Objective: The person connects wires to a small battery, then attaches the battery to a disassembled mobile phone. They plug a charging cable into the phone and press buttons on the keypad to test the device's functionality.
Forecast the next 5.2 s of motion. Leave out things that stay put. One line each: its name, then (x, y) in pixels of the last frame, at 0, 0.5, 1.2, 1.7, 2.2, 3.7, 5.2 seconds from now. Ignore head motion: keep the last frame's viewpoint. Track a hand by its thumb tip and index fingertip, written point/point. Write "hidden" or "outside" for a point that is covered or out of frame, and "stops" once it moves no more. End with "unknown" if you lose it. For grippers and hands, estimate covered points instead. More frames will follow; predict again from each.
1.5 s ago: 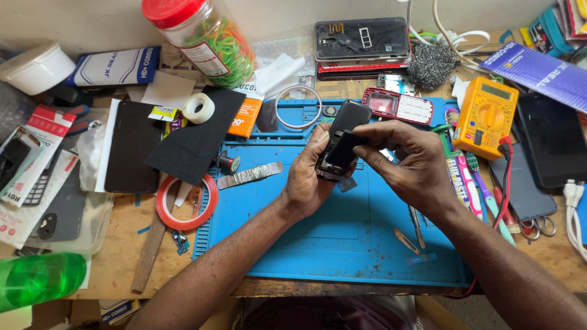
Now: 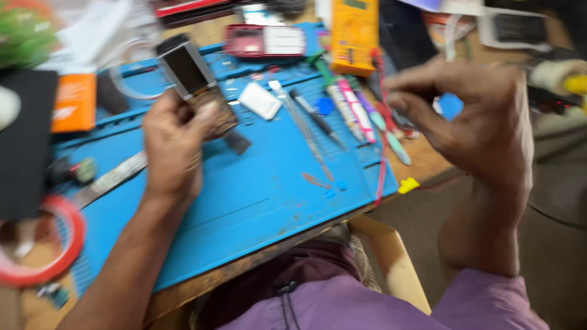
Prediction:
disassembled keypad phone: (195, 87) (216, 126) (193, 90) (175, 59) (142, 53) (142, 47) (201, 71)
red charging cable with white plug: hidden hidden outside (316, 150) (304, 172) (299, 177) (244, 188)
left hand: (216, 109)/(210, 90) (209, 106)/(204, 109) (203, 106)/(197, 89) (190, 81)/(180, 61) (157, 62)/(162, 63) (168, 61)/(150, 43) (202, 83)/(201, 77)
right hand: (392, 107)/(393, 92) (337, 268)/(345, 266) outside outside (211, 90)/(212, 104) (201, 96)/(210, 118) (213, 95)/(207, 84)

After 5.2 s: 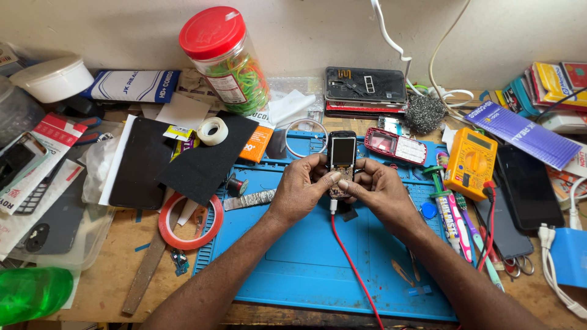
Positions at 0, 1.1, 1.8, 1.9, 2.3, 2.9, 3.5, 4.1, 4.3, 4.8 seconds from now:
disassembled keypad phone: (341, 165) (340, 164) (337, 172) (336, 172) (330, 180) (337, 176) (347, 158) (346, 159) (374, 141) (384, 141)
left hand: (340, 174)/(339, 169) (339, 174)/(338, 169) (314, 145)/(314, 144) (312, 145)/(312, 140) (335, 164)/(325, 149) (304, 141)/(308, 138) (339, 180)/(337, 169) (333, 165)/(339, 162) (306, 148)/(317, 150) (354, 223)/(345, 193)
right hand: (342, 183)/(340, 173) (342, 183)/(340, 173) (339, 191)/(337, 180) (338, 190)/(336, 180) (334, 197)/(331, 185) (340, 193)/(336, 180) (351, 179)/(349, 164) (351, 177)/(347, 162) (374, 160)/(372, 146) (385, 157)/(382, 139)

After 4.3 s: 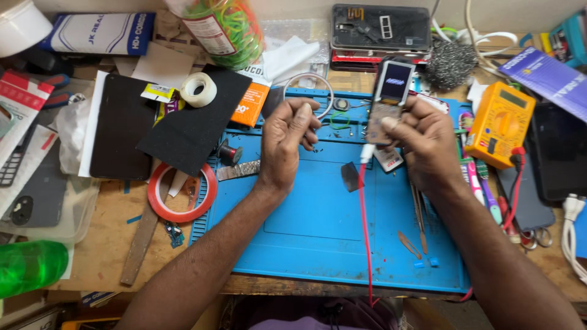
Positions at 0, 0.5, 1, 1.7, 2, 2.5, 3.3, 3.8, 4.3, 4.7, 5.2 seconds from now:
disassembled keypad phone: (389, 103) (400, 102) (353, 125) stops
left hand: (307, 111)/(321, 114) (360, 197)/(352, 163) (349, 140)/(352, 133) (348, 141)/(349, 138) (347, 140)/(348, 137) (346, 138)/(346, 136) (346, 139)/(348, 135) (346, 140)/(348, 138) (347, 139)/(347, 138) (346, 139)/(347, 137) (347, 140)/(345, 141)
right hand: (387, 125)/(385, 108) (400, 121)/(398, 99) (358, 146)/(354, 127) (355, 145)/(350, 128) stops

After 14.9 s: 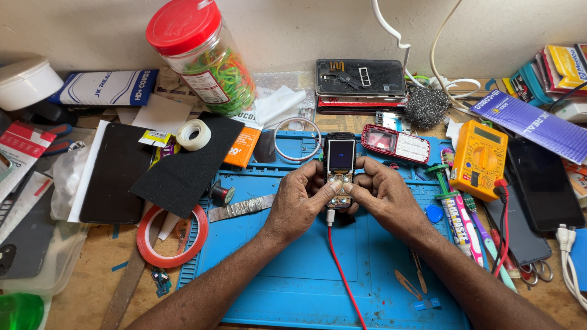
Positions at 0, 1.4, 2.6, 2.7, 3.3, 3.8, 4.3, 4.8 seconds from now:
disassembled keypad phone: (339, 171) (339, 173) (339, 173) (340, 173) (354, 158) (322, 218) (321, 233) (315, 231)
right hand: (345, 185)/(338, 172) (344, 189)/(337, 174) (344, 189)/(338, 174) (345, 190)/(339, 174) (363, 176)/(355, 160) (336, 228)/(328, 219) (334, 244)/(338, 240) (385, 163)/(394, 128)

